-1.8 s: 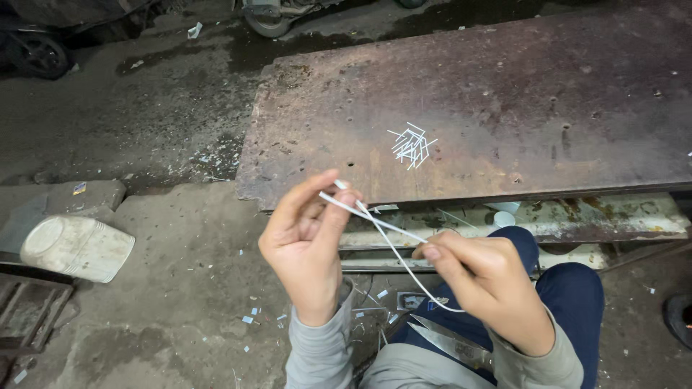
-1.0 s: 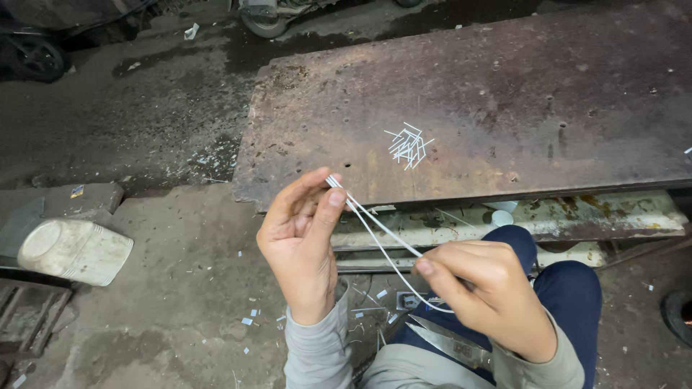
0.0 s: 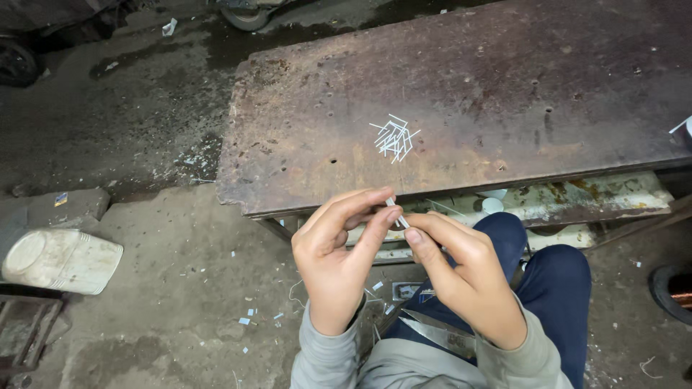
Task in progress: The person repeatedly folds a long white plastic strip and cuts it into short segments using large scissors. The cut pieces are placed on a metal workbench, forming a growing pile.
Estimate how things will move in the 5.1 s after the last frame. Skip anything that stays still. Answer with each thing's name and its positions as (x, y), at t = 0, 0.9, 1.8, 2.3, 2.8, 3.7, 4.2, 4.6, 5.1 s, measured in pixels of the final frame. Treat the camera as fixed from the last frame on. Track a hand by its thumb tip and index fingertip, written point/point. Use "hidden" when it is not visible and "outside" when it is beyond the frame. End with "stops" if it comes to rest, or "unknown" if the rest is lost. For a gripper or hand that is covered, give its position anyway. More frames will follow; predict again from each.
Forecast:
long white plastic strip: (400, 219) (460, 294) (411, 188) (403, 180) (383, 162) (433, 175) (438, 175) stops
large metal scissors: (449, 338) (449, 338) (449, 338) hidden hidden (392, 215) (389, 208) stops
left hand: (390, 213)/(383, 190) (410, 233)/(408, 222) (330, 195)/(330, 185) (315, 196)/(312, 186) (292, 193)/(294, 186) (366, 181)/(367, 180) (374, 180)/(377, 179) (376, 178)/(378, 177) (378, 172)/(381, 174)
right hand: (411, 237)/(402, 222) (425, 245)/(421, 238) unknown

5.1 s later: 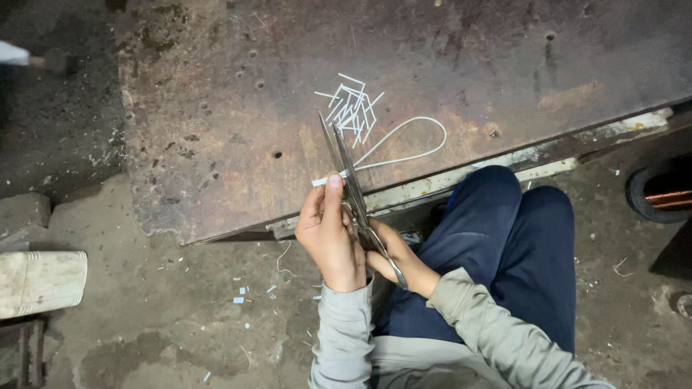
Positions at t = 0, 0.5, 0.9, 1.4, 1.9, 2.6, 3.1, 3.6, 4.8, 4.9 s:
long white plastic strip: (409, 140) (465, 110) (465, 110) (465, 110) (462, 115) (482, 119) (486, 202) (430, 234) (387, 257) (376, 261)
large metal scissors: (356, 201) (356, 202) (390, 208) (488, 382) (465, 386) outside stops
short white plastic piece: hidden (319, 172) (307, 155) (327, 152) (321, 162) (312, 177) stops
left hand: (333, 182)/(338, 179) (327, 173)/(334, 173) (313, 159)/(316, 161) (331, 154)/(324, 161) (389, 116)/(387, 114) (438, 147)/(442, 130) (434, 291)/(434, 290) (380, 319)/(366, 319) (326, 361)/(294, 324) (327, 363)/(296, 322)
right hand: (368, 256)/(359, 219) (366, 257)/(352, 227) (387, 262)/(383, 239) (536, 378)/(523, 355) (532, 383)/(513, 358) (520, 351)/(519, 327) (531, 175)/(492, 171) (497, 231)/(432, 229) (380, 336)/(365, 308) (376, 349)/(356, 316)

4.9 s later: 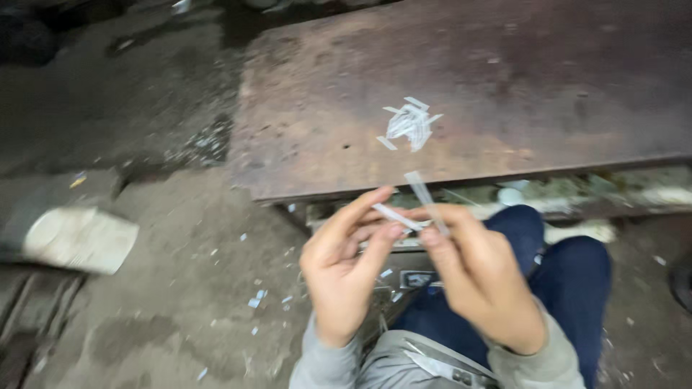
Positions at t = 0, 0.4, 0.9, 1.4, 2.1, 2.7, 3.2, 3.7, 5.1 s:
long white plastic strip: (426, 219) (422, 231) (434, 238) (441, 242) (438, 252) (447, 247) (451, 241) (452, 246) (366, 197)
large metal scissors: (454, 373) (454, 373) (454, 373) (454, 373) (454, 373) (454, 373) (454, 373) (454, 373) (468, 384)
left hand: (394, 227)/(382, 188) (408, 230)/(398, 196) (421, 241)/(412, 213) (409, 228)/(392, 201) (426, 237)/(419, 207) (439, 235)/(433, 214) (448, 235)/(443, 211) (452, 242)/(444, 216) (316, 203)/(317, 201)
right hand: (429, 234)/(418, 212) (444, 252)/(433, 229) (456, 266)/(440, 248) (473, 265)/(451, 247) (457, 281)/(441, 256) (466, 276)/(460, 248) (464, 263)/(453, 249) (463, 261)/(458, 256) outside/(551, 370)

